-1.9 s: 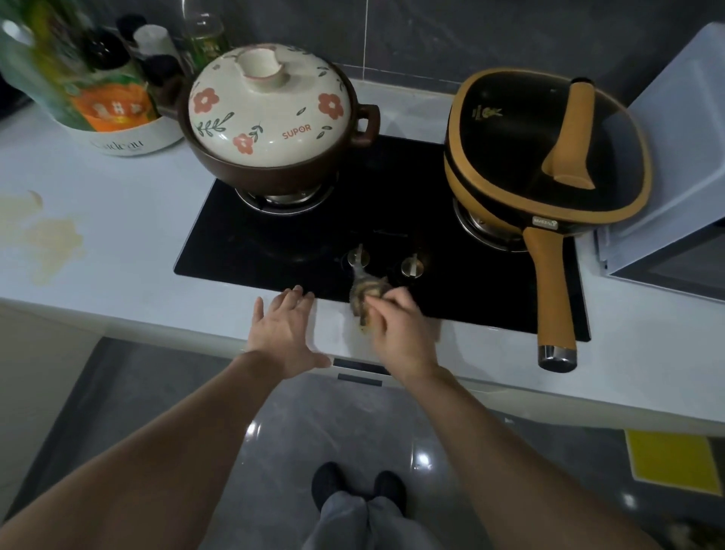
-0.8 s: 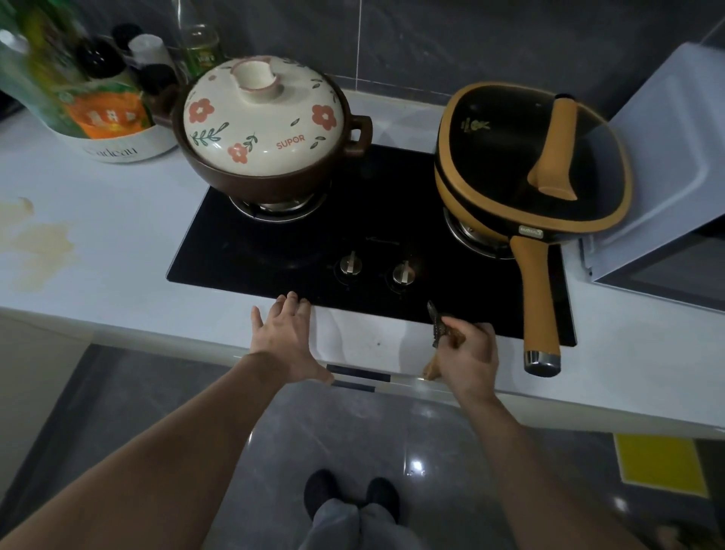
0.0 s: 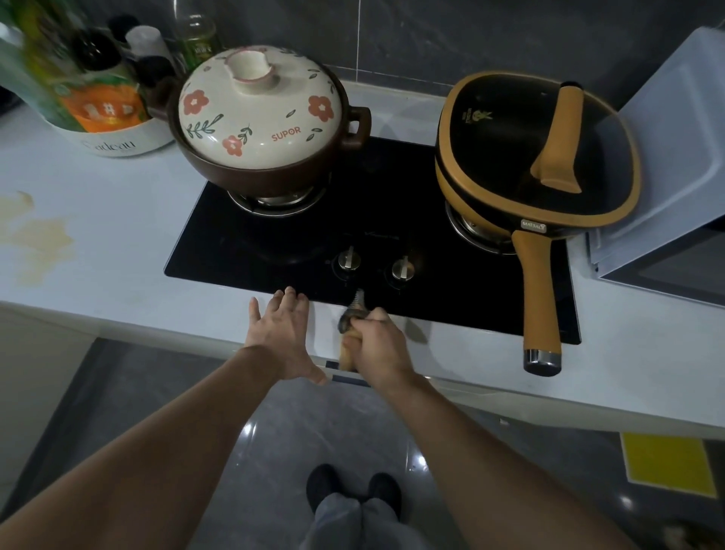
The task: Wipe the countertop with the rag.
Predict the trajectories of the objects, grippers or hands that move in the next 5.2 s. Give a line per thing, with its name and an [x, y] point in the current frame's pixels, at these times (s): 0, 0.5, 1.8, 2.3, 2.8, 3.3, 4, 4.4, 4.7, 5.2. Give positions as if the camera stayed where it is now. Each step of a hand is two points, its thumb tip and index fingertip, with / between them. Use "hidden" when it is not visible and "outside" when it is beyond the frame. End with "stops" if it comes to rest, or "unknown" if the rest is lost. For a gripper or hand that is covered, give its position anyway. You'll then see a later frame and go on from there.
orange and grey rag: [351, 327] [355, 318] [557, 352] [542, 349] [480, 352] [441, 330] [333, 313] [295, 305] [240, 297] [211, 298]
left hand: [327, 377]/[300, 289] [304, 361]/[299, 288] [370, 365]/[352, 295] [369, 365]/[353, 296] [366, 365]/[349, 294] [283, 360]/[262, 280] [211, 336]/[197, 262] [208, 332]/[195, 262] [207, 331]/[197, 265] [138, 327]/[124, 260]
right hand: [353, 333]/[354, 336] [349, 326]/[349, 322] [550, 356]/[543, 358] [525, 366]/[521, 368] [482, 359]/[483, 353] [442, 339]/[435, 346] [332, 329]/[326, 330] [293, 311]/[283, 316] [233, 308]/[228, 309] [205, 312]/[199, 309]

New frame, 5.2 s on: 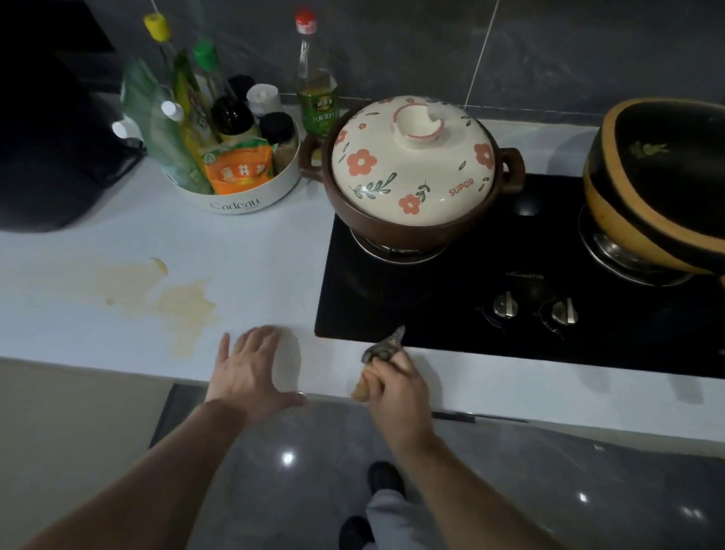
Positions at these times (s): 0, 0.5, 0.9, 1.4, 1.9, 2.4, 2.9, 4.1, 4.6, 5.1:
orange and grey rag: [377, 359] [346, 353] [273, 343] [284, 264] [283, 250] [295, 204] [311, 172] [274, 210] [278, 216] [293, 231]
left hand: [312, 397]/[279, 324] [311, 387]/[280, 322] [168, 349]/[134, 332] [102, 310]/[98, 336] [260, 293]/[242, 223] [261, 298]/[248, 225] stops
right hand: [373, 374]/[367, 372] [339, 375]/[341, 367] [264, 366]/[259, 367] [279, 283]/[278, 286] [278, 283]/[279, 261] [293, 235]/[294, 207] [301, 191]/[315, 173] [256, 244]/[271, 214] [267, 250]/[274, 225] [275, 261]/[292, 236]

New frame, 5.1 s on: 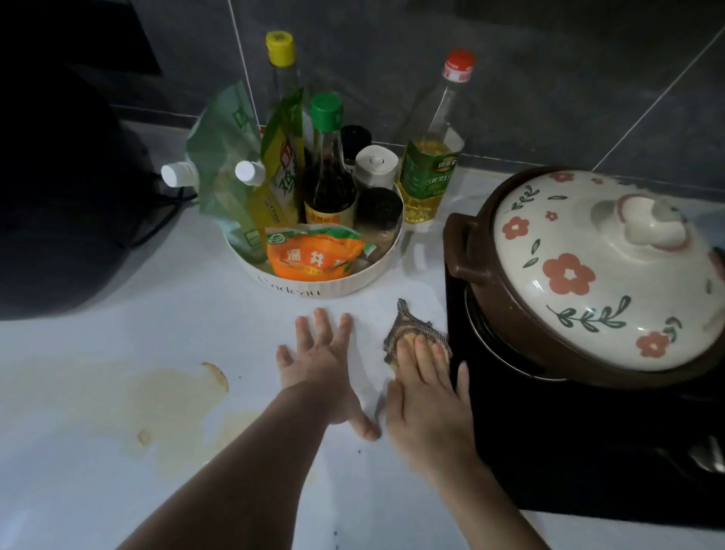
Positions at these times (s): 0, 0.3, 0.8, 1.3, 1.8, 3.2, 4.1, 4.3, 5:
orange and grey rag: [412, 335] [419, 307] [420, 335] [422, 363] [389, 385] [366, 547] [303, 517] [309, 480] [299, 463]
left hand: [372, 434]/[342, 309] [375, 435]/[344, 310] [375, 439]/[344, 312] [339, 465]/[315, 380] outside/[154, 503] outside/[148, 488] outside/[147, 487] stops
right hand: [397, 384]/[403, 337] [403, 350]/[415, 309] [404, 386]/[416, 337] [406, 409]/[414, 363] [363, 432]/[376, 390] outside/[361, 522] outside/[277, 524] outside/[291, 469] outside/[275, 459]

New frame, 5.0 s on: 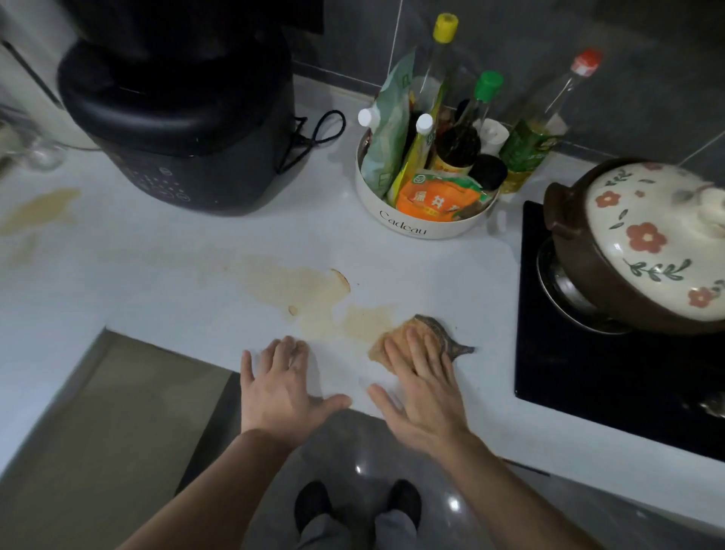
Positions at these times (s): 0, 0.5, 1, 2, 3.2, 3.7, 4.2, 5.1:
orange and grey rag: [417, 340] [449, 366] [419, 363] [412, 298] [371, 263] [463, 338] [491, 287] [480, 288]
left hand: [351, 392]/[299, 341] [349, 388]/[300, 332] [313, 376]/[217, 310] [320, 369]/[218, 305] [295, 360]/[212, 298] [423, 399]/[415, 324] [454, 437]/[424, 348] [305, 377]/[287, 357]
right hand: [375, 390]/[391, 339] [407, 416]/[423, 366] [374, 408]/[390, 360] [378, 325]/[389, 302] [353, 275]/[351, 270] [445, 354]/[434, 347] [480, 307]/[471, 296] [475, 313]/[459, 292]

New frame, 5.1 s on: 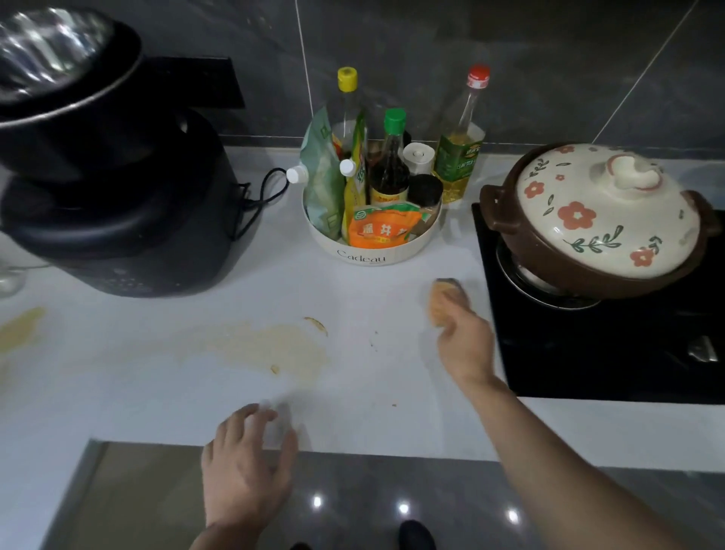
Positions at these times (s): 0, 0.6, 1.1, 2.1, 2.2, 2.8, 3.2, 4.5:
orange and grey rag: [446, 299] [409, 295] [370, 338] [301, 306] [308, 316] [290, 278] [241, 315] [189, 314]
left hand: [296, 435]/[276, 419] [312, 427]/[193, 407] [310, 435]/[196, 396] [307, 433]/[202, 391] [306, 434]/[201, 389] [307, 434]/[201, 393] [296, 442]/[198, 397] [152, 431]/[63, 395]
right hand: [448, 324]/[428, 308] [416, 311]/[402, 298] [369, 349]/[364, 334] [307, 311]/[297, 307] [315, 312]/[303, 309] [303, 279]/[294, 271] [257, 309]/[254, 315] [209, 310]/[193, 314]

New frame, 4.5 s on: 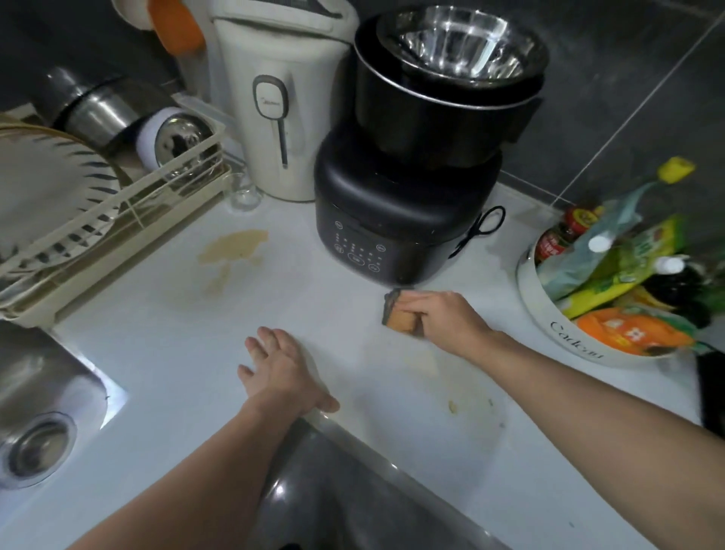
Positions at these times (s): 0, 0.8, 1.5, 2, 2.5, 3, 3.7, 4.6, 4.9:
orange and grey rag: [400, 312] [358, 310] [442, 300] [452, 364] [442, 357] [488, 299] [497, 247] [496, 233] [499, 285]
left hand: [334, 405]/[272, 327] [384, 422]/[310, 338] [410, 433]/[360, 332] [411, 433]/[358, 331] [417, 433]/[359, 334] [454, 354]/[440, 290] [454, 355]/[445, 281] stops
right hand: [422, 319]/[402, 314] [374, 326]/[363, 322] [457, 307]/[445, 303] [479, 366]/[450, 364] [459, 375]/[454, 378] [487, 323]/[473, 311] [474, 259]/[499, 236] [470, 238]/[487, 227] [459, 293]/[497, 269]

